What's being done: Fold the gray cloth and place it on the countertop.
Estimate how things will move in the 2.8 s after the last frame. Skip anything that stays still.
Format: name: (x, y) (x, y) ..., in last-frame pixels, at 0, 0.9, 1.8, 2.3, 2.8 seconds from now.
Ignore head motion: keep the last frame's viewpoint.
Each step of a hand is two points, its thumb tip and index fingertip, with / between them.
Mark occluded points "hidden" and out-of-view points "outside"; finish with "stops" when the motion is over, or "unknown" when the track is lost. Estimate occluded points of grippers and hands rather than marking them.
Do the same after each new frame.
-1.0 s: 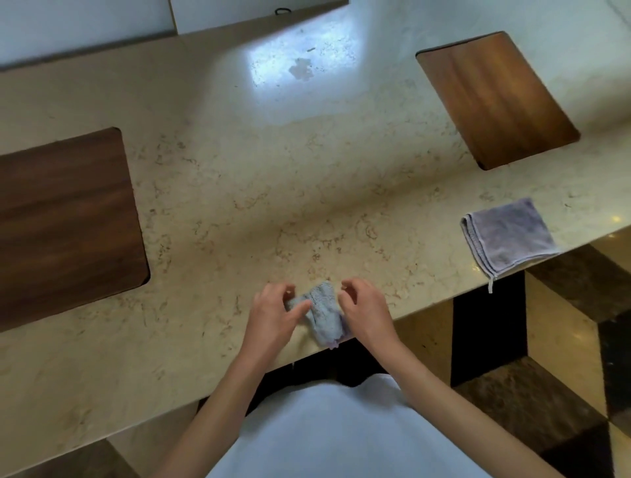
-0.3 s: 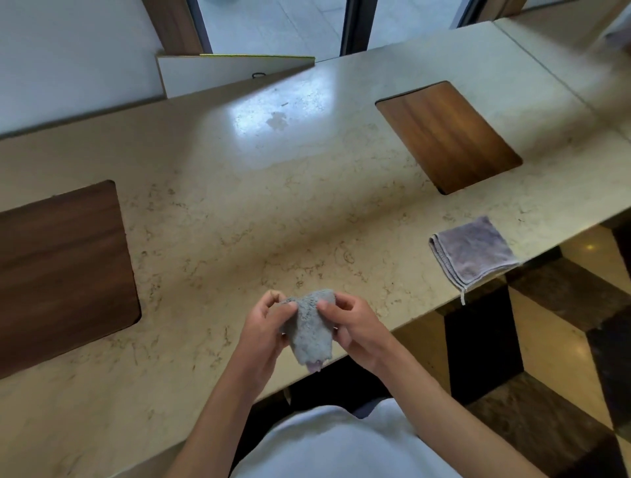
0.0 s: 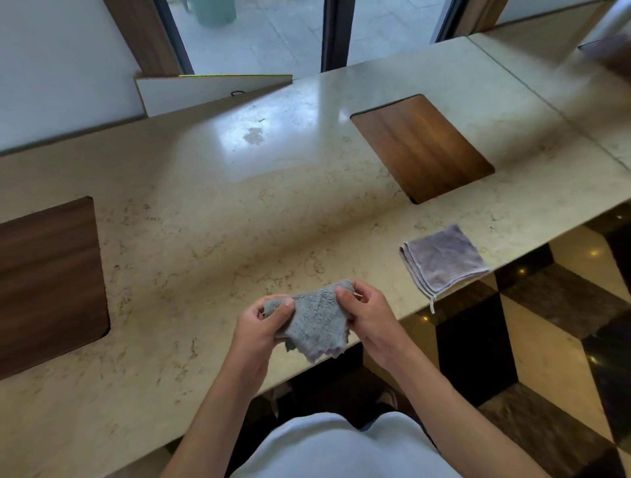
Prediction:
gray cloth with scalloped edge: (315, 321) (504, 262) (509, 226) stops
left hand: (296, 303)/(293, 308) (478, 255)/(476, 256) (485, 224)/(478, 225) (488, 249)/(487, 244) (516, 241)/(482, 223)
right hand: (334, 289)/(329, 294) (521, 242)/(520, 243) (511, 209)/(523, 206) (523, 236)/(541, 232) (521, 235)/(506, 209)

